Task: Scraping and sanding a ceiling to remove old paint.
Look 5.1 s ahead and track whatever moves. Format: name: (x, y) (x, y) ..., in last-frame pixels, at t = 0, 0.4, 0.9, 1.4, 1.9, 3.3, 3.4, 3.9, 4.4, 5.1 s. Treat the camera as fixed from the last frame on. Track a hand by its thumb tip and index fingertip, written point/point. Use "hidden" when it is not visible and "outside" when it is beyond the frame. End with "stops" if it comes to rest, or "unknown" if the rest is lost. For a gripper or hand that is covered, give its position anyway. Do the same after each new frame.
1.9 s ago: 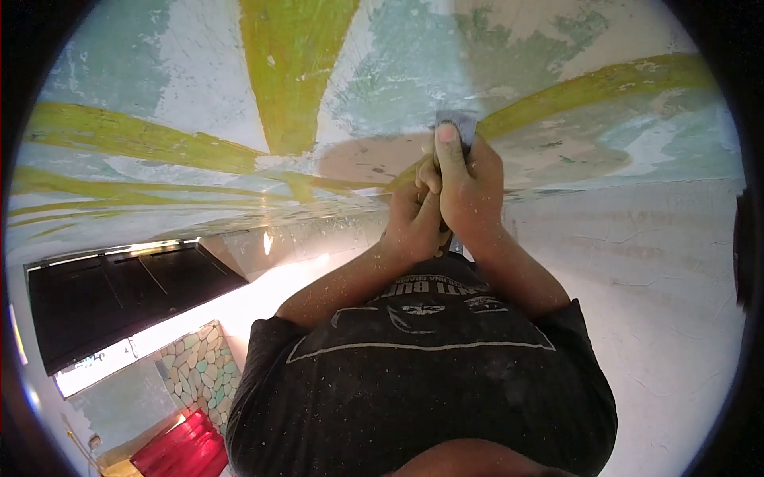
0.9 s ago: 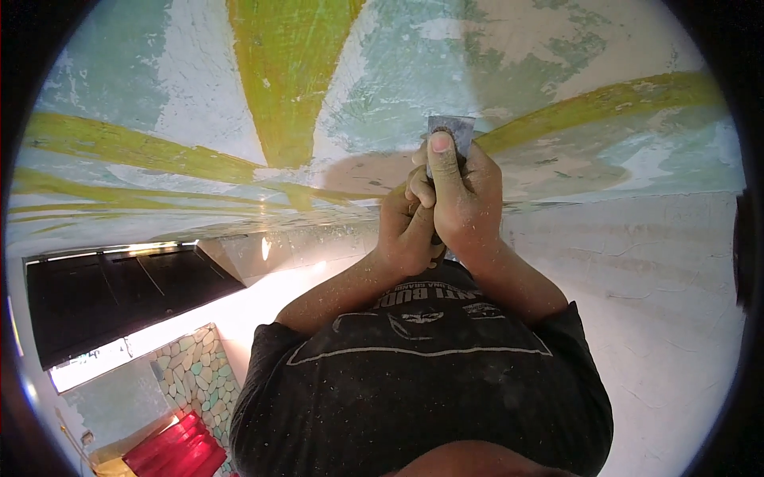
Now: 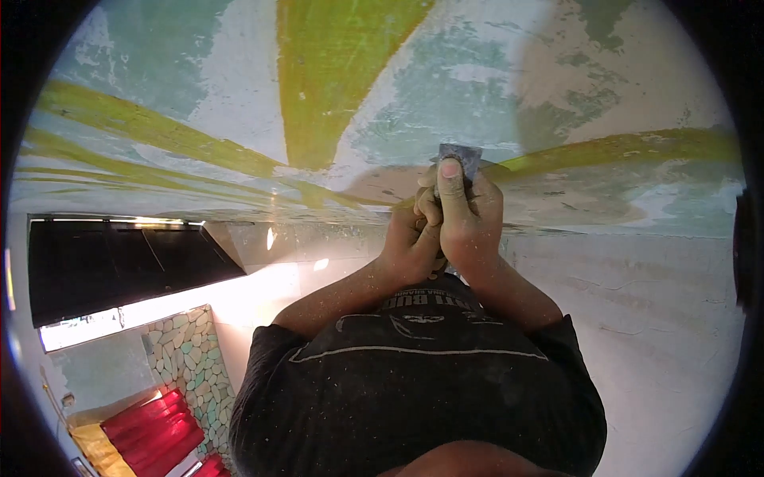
metal paint scraper with yellow and black handle: (467, 166) (474, 165) (485, 167) (493, 161) (492, 159) (483, 165) (490, 158) (483, 164) (471, 167) (481, 159)
left hand: (440, 214)/(435, 228) (447, 216)/(452, 224) (452, 219)/(461, 230) (451, 216)/(460, 227) (451, 212)/(464, 214) (444, 207)/(459, 217) (447, 211)/(458, 226) (442, 202)/(455, 221) stops
right hand: (446, 162)/(426, 185) (463, 165)/(440, 179) (466, 162)/(451, 179) (470, 157)/(454, 177) (471, 157)/(453, 180) (463, 157)/(450, 186) (467, 156)/(451, 182) (463, 157)/(446, 182) (458, 155)/(441, 187) (464, 149)/(446, 186)

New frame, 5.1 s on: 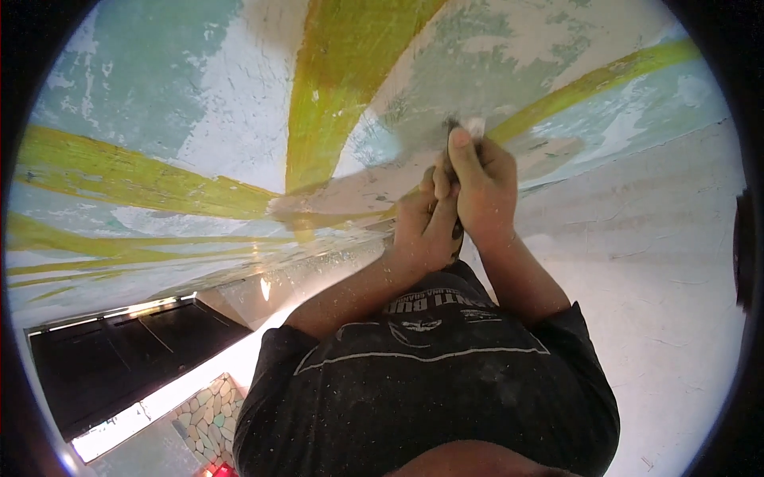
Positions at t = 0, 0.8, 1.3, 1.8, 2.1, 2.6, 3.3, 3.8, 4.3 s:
metal paint scraper with yellow and black handle: (473, 131) (428, 187) (405, 185) (422, 191) (408, 202) (339, 186) (323, 181) (315, 179) (312, 190)
rolled beige sandpaper: hidden hidden (429, 188) (452, 208) (442, 213) (428, 223) (467, 114) (461, 137) (473, 106)
left hand: (449, 187)/(460, 200) (453, 215)/(446, 191) (440, 200)/(416, 174) (461, 208)/(450, 178) (451, 212)/(436, 184) (368, 172)/(365, 172) (334, 209)/(342, 186) (319, 207)/(325, 180) (316, 211)/(324, 190)
right hand: (460, 124)/(450, 166) (462, 191)/(446, 183) (450, 196)/(420, 194) (479, 177)/(427, 175) (454, 200)/(419, 194) (436, 207)/(434, 193) (439, 133)/(485, 92) (440, 146)/(463, 122) (452, 116)/(470, 94)

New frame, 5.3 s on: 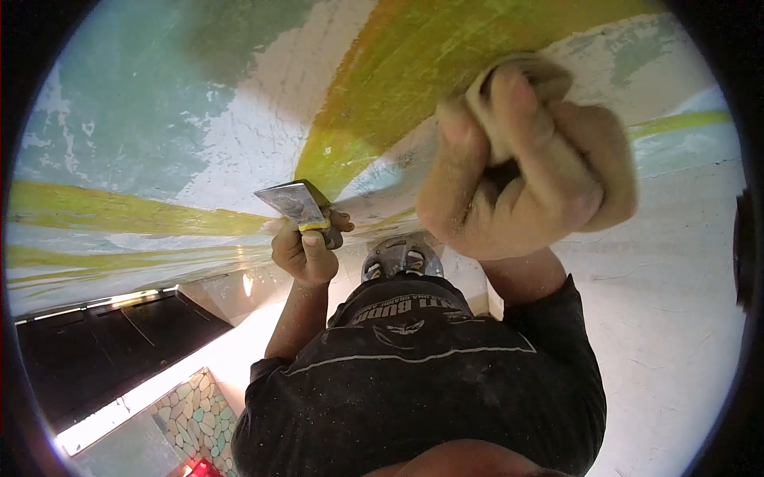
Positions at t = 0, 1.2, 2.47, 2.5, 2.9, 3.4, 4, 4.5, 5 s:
rolled beige sandpaper: (501, 107) (474, 164) (466, 182) (472, 174) (494, 163) (477, 175) (487, 150) (487, 131) (469, 141)
right hand: (452, 120)/(490, 97) (447, 162)/(458, 153) (444, 184)/(441, 178) (447, 179)/(445, 174) (463, 173)/(478, 160) (450, 190)/(459, 179) (452, 183)/(473, 144) (443, 177)/(471, 133) (434, 160)/(407, 143)

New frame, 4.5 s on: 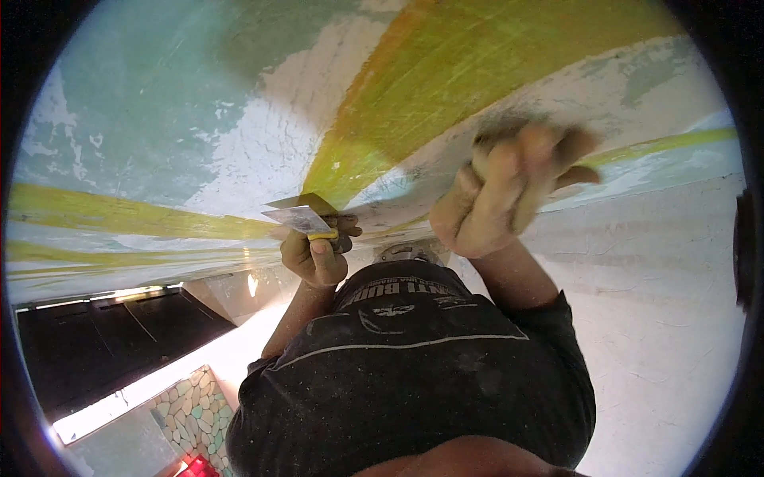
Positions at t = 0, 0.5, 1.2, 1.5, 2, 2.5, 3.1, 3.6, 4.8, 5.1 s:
metal paint scraper with yellow and black handle: (310, 224) (319, 217) (312, 218) (300, 226) (323, 241) (365, 213) (398, 222) (430, 226) (397, 225) (400, 219)
rolled beige sandpaper: (495, 143) (477, 153) (354, 268) (346, 248) (370, 255) (386, 256) (387, 253) (368, 276) (381, 252) (377, 249)
left hand: (315, 248)/(327, 217) (319, 237)/(329, 213) (315, 299)/(308, 200) (343, 315)/(296, 206) (296, 296)/(317, 212) (357, 245)/(367, 237) (406, 250)/(379, 221) (353, 245)/(387, 218) (391, 260)/(389, 239) (394, 254)/(389, 237)
right hand: (451, 188)/(479, 145) (442, 171)/(416, 155) (362, 290)/(357, 242) (363, 268)/(336, 222) (395, 235)/(341, 232) (390, 274)/(377, 226) (414, 241)/(393, 224) (423, 249)/(412, 234) (395, 242)/(393, 244) (395, 228)/(387, 233)

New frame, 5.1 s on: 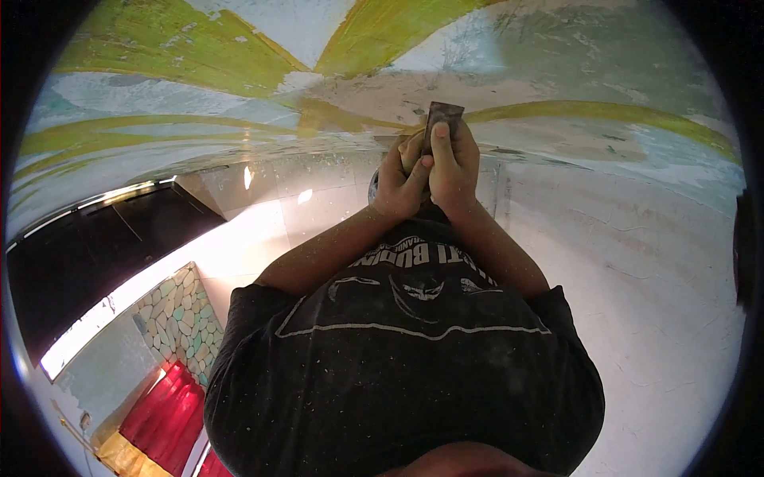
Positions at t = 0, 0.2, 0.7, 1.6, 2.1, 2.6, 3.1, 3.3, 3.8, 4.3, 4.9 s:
metal paint scraper with yellow and black handle: (445, 119) (445, 120) (450, 112) (450, 113) (465, 122) (485, 125) (520, 121) (522, 114) (517, 112) (519, 103) (542, 146)
rolled beige sandpaper: (408, 148) (407, 154) (407, 147) (407, 150) (418, 151) (437, 148) (466, 149) (467, 145) (461, 147) (457, 142) (501, 156)
left hand: (429, 158)/(424, 137) (426, 157)/(426, 138) (427, 144)/(427, 137) (424, 149)/(424, 144) (439, 156)/(432, 141) (461, 155)/(450, 144) (489, 157)/(481, 145) (488, 150)/(482, 140) (483, 146)/(480, 138) (482, 146)/(479, 139) (524, 162)/(518, 149)
right hand: (440, 126)/(427, 131) (443, 120)/(424, 132) (433, 108)/(425, 124) (437, 107)/(426, 123) (461, 122)/(440, 133) (488, 124)/(464, 133) (522, 125)/(502, 128) (524, 115)/(503, 120) (513, 113)/(495, 122) (513, 106)/(496, 115) (570, 136)/(548, 128)

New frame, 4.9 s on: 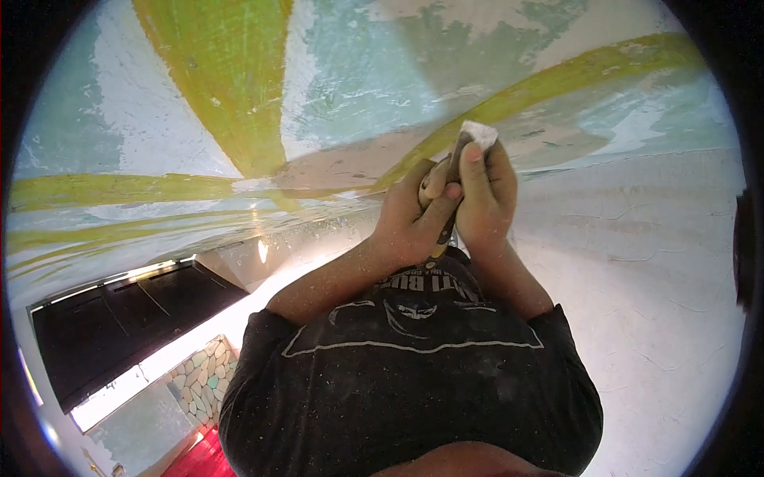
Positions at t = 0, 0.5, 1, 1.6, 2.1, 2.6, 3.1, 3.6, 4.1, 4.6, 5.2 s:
metal paint scraper with yellow and black handle: (457, 167) (477, 124) (474, 128) (484, 123) (479, 129) (476, 133) (484, 135) (494, 127) (480, 128) (472, 135) (468, 134)
rolled beige sandpaper: (426, 191) (433, 183) (434, 185) (440, 185) (440, 186) (439, 191) (448, 192) (448, 188) (440, 191) (436, 196) (430, 200)
left hand: (449, 189)/(444, 178) (460, 179)/(459, 165) (461, 172)/(462, 158) (468, 181)/(465, 172) (466, 177)/(462, 168) (466, 182)/(464, 173) (471, 187)/(465, 177) (470, 181)/(463, 175) (465, 184)/(465, 162) (465, 182)/(464, 171) (462, 189)/(459, 176)
right hand: (471, 146)/(450, 147) (482, 110)/(460, 134) (478, 114)/(456, 137) (488, 112)/(465, 139) (481, 118)/(462, 141) (483, 123)/(462, 145) (487, 126)/(465, 150) (497, 119)/(469, 147) (478, 121)/(462, 151) (464, 130)/(454, 155) (460, 134)/(448, 157)

